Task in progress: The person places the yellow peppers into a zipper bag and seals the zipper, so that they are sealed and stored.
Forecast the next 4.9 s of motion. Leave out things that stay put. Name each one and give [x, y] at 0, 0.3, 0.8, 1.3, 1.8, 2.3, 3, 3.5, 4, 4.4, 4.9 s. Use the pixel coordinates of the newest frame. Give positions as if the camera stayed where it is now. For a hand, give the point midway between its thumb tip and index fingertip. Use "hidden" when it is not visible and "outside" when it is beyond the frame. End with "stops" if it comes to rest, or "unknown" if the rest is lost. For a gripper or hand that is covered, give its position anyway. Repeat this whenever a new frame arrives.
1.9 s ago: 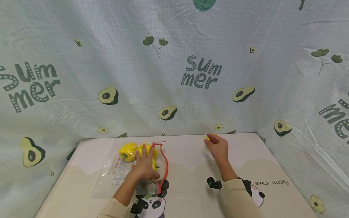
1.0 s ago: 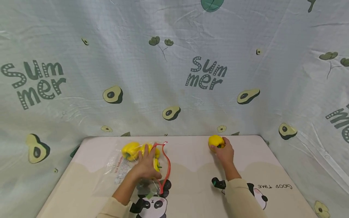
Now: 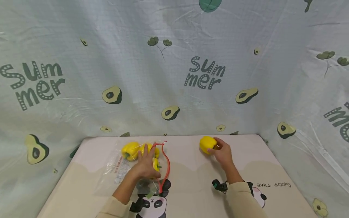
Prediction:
yellow bell pepper: [208, 145] [205, 146] [199, 149] [196, 152] [191, 156] [186, 160] [179, 163] [170, 166] [166, 166] stops
right hand: [209, 144] [206, 145] [201, 148] [197, 150] [192, 154] [186, 157] [179, 161] [170, 164] [167, 163] [165, 158] [165, 157]

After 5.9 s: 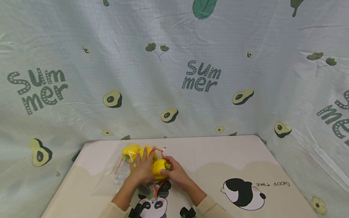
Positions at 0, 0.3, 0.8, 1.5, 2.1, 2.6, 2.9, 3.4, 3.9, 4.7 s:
yellow bell pepper: [161, 169] [159, 170] [156, 171] [154, 171] [154, 171] [152, 171] [152, 171] [150, 170] hidden hidden
right hand: [159, 164] [158, 168] [157, 170] [155, 169] [155, 171] [154, 172] [153, 172] [150, 172] [149, 172] [160, 160]

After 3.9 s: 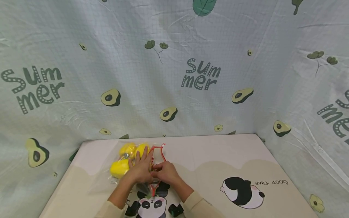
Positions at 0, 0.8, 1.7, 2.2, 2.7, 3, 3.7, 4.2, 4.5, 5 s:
left hand: [151, 165] [157, 160] [161, 139] [160, 138] [159, 141] [159, 141] [157, 139] stops
right hand: [148, 172] [159, 159] [164, 144] [162, 144] [160, 141] [161, 142] [161, 143] [160, 144] stops

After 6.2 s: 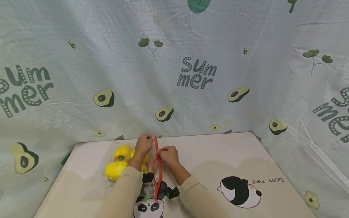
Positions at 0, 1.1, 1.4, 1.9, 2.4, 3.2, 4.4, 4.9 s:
right hand: [156, 152] [156, 155] [157, 154] [157, 154] [158, 156] [158, 158] [157, 164] [156, 167]

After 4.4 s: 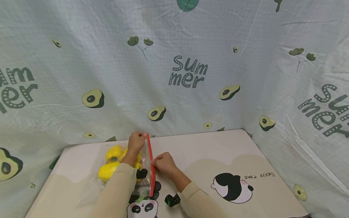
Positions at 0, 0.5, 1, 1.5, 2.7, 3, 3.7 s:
right hand: [150, 164] [150, 167] [149, 170] [149, 174] [149, 183] [150, 185] [151, 190]

